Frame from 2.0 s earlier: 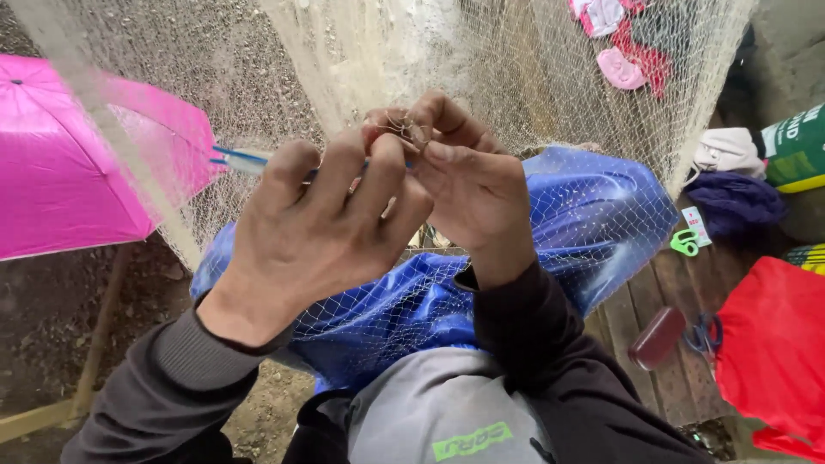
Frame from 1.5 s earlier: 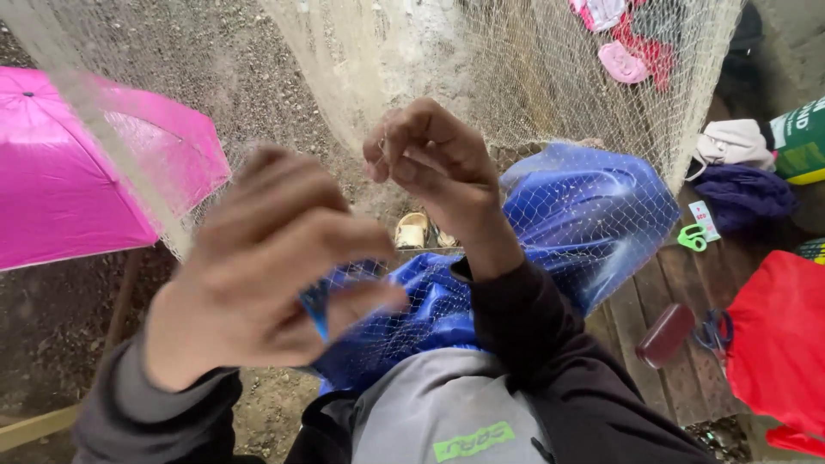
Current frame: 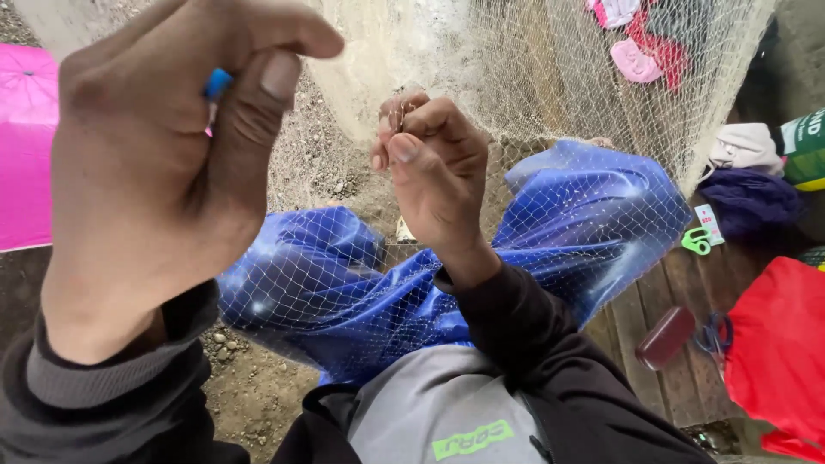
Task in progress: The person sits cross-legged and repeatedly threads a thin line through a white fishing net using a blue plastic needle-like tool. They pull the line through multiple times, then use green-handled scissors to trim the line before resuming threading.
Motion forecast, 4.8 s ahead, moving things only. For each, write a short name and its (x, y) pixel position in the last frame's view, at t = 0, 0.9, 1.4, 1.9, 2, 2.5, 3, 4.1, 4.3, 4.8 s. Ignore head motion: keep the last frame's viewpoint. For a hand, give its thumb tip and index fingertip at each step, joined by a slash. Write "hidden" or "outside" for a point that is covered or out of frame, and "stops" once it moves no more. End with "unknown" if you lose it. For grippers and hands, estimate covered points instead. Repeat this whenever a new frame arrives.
blue plastic netting needle: hidden hidden (221, 429) (281, 408) (251, 397) (273, 370) (353, 405) (345, 427) (368, 414) (369, 400)
white fishing net: (419, 135) (421, 133) (409, 161) (399, 165) (398, 165) (415, 167) (416, 159) (426, 146) (429, 156) (439, 156)
right hand: (400, 137)/(408, 144) (413, 137)/(426, 144) (393, 183)/(403, 189) (378, 201)/(381, 201) (380, 201)/(380, 200) (386, 197)/(393, 198) (392, 147)/(406, 143) (402, 152)/(399, 157) (389, 179)/(390, 175) (420, 162)/(436, 151)

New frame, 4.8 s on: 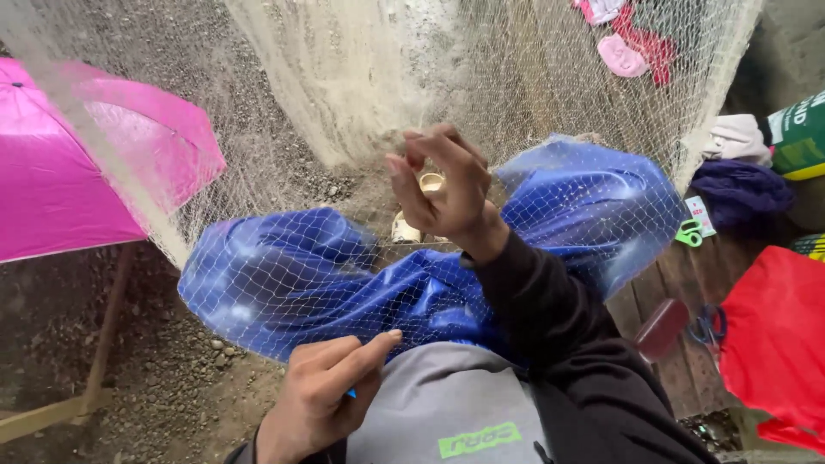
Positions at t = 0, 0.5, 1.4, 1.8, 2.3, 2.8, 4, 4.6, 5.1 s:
blue plastic netting needle: (351, 393) (354, 400) (189, 351) (343, 146) (347, 128) (440, 127) (332, 338) (355, 333) (389, 335)
white fishing net: (412, 148) (406, 142) (396, 154) (403, 153) (405, 156) (423, 159) (385, 158) (386, 147) (400, 150)
left hand: (375, 357)/(397, 333) (380, 364)/(402, 342) (214, 266)/(200, 226) (330, 155)/(326, 115) (335, 133)/(332, 141) (430, 112)/(444, 120) (291, 317)/(317, 258) (319, 314)/(345, 255) (355, 305)/(382, 259)
right hand: (396, 154)/(408, 142) (387, 141)/(384, 145) (364, 179)/(364, 173) (371, 180)/(359, 171) (375, 183)/(360, 174) (388, 185)/(394, 195) (358, 159)/(364, 160) (362, 145)/(368, 144) (364, 159)/(385, 151)

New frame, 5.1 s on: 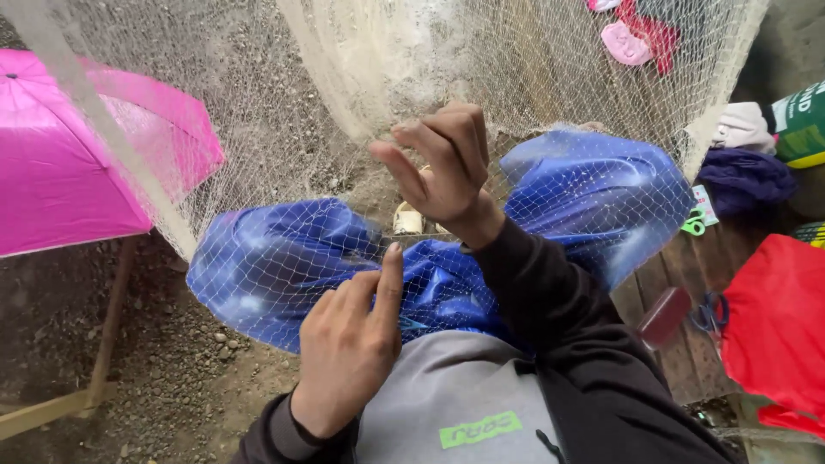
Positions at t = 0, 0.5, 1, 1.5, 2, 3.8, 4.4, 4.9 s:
blue plastic netting needle: (402, 324) (401, 335) (302, 412) (176, 385) (333, 224) (300, 174) (350, 189) (197, 314)
white fishing net: (412, 135) (427, 133) (433, 124) (435, 128) (417, 141) (408, 131) (416, 128) (415, 127)
left hand: (367, 294)/(394, 247) (368, 318)/(402, 255) (305, 416)/(336, 392) (223, 324)/(213, 315) (318, 216)/(326, 206) (363, 177)/(373, 191) (457, 255)/(446, 227) (164, 326)/(181, 346)
right hand: (375, 145)/(398, 137) (417, 147)/(415, 141) (431, 136)/(426, 131) (444, 151)/(438, 137) (412, 159)/(413, 157) (415, 123)/(412, 125) (412, 122)/(412, 125) (402, 128)/(406, 133)

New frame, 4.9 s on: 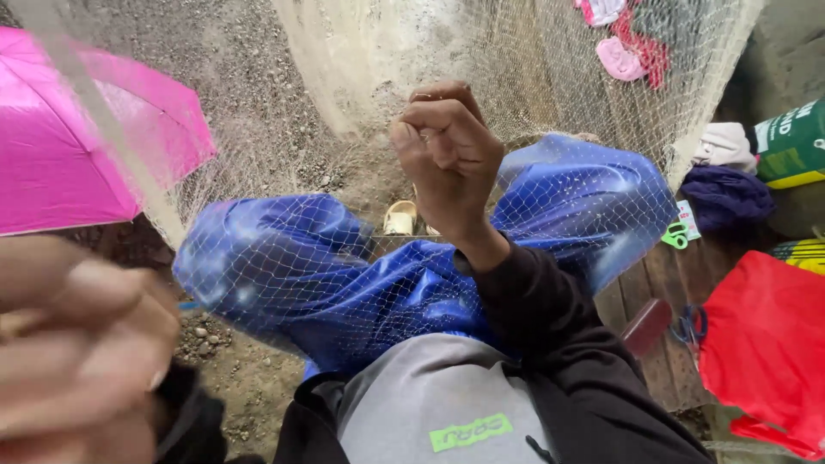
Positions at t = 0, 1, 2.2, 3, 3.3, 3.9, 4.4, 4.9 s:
blue plastic netting needle: (181, 307) (233, 353) (252, 357) (238, 399) (343, 236) (377, 191) (385, 168) hidden
white fishing net: (412, 129) (376, 149) (397, 154) (411, 159) (407, 168) (414, 165) (408, 167) (413, 151)
left hand: (145, 318)/(162, 339) (307, 304)/(323, 281) (326, 315)/(340, 288) (279, 377)/(288, 284) (331, 239)/(361, 208) (374, 213)/(363, 190) (374, 171)/(374, 131) (388, 138)/(372, 135)
right hand: (399, 129)/(403, 135) (378, 163)/(375, 156) (358, 163)/(380, 156) (427, 182)/(421, 181) (420, 190)/(422, 189) (422, 184)/(426, 183) (409, 183)/(405, 180) (390, 163)/(387, 162)

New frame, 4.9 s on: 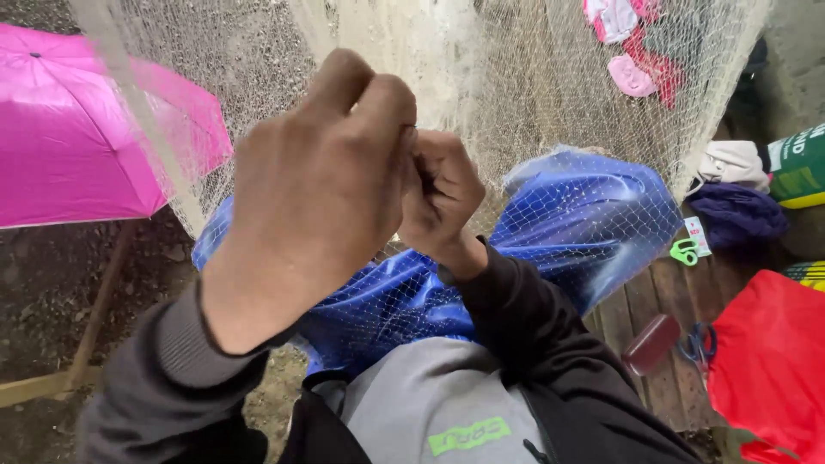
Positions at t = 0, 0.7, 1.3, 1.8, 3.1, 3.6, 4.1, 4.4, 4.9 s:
blue plastic netting needle: hidden hidden (268, 149) (373, 249) (267, 325) (263, 326) (279, 341) (288, 292) (307, 190)
white fishing net: (425, 144) (409, 130) (418, 114) (417, 115) (397, 146) (396, 156) (415, 147) (428, 147) (424, 144)
left hand: (403, 128)/(389, 124) (383, 73)/(421, 110) (402, 153)/(388, 173) (415, 275)/(407, 212) (335, 296)/(350, 270) (335, 293)/(352, 274) (311, 325)/(334, 282) (256, 317)/(281, 263) (304, 189)/(350, 159)
right hand: (403, 154)/(400, 154) (406, 137)/(405, 143) (427, 112)/(427, 127) (405, 119)/(406, 127) (397, 169)/(395, 157) (387, 171)/(387, 164) (428, 179)/(418, 152) (443, 178)/(425, 164) (422, 159)/(415, 152)

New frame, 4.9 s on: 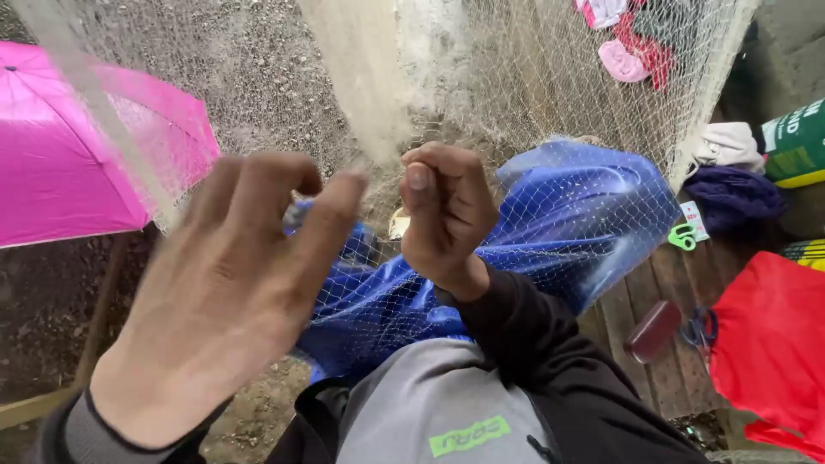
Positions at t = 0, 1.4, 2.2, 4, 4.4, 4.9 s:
blue plastic netting needle: (299, 213) (379, 148) (381, 126) hidden (260, 178) (317, 161)
white fishing net: (419, 157) (419, 156) (414, 144) (537, 169) (406, 130) (409, 124)
left hand: (295, 211)/(341, 178) (326, 158)/(361, 149) (426, 134)/(389, 106) (412, 83)/(427, 62) (372, 148)/(362, 151) (416, 229)/(392, 199)
right hand: (417, 174)/(410, 166) (416, 174)/(416, 161) (412, 153)/(412, 172) (426, 148)/(453, 173) (433, 125)/(417, 128) (421, 123)/(410, 123)

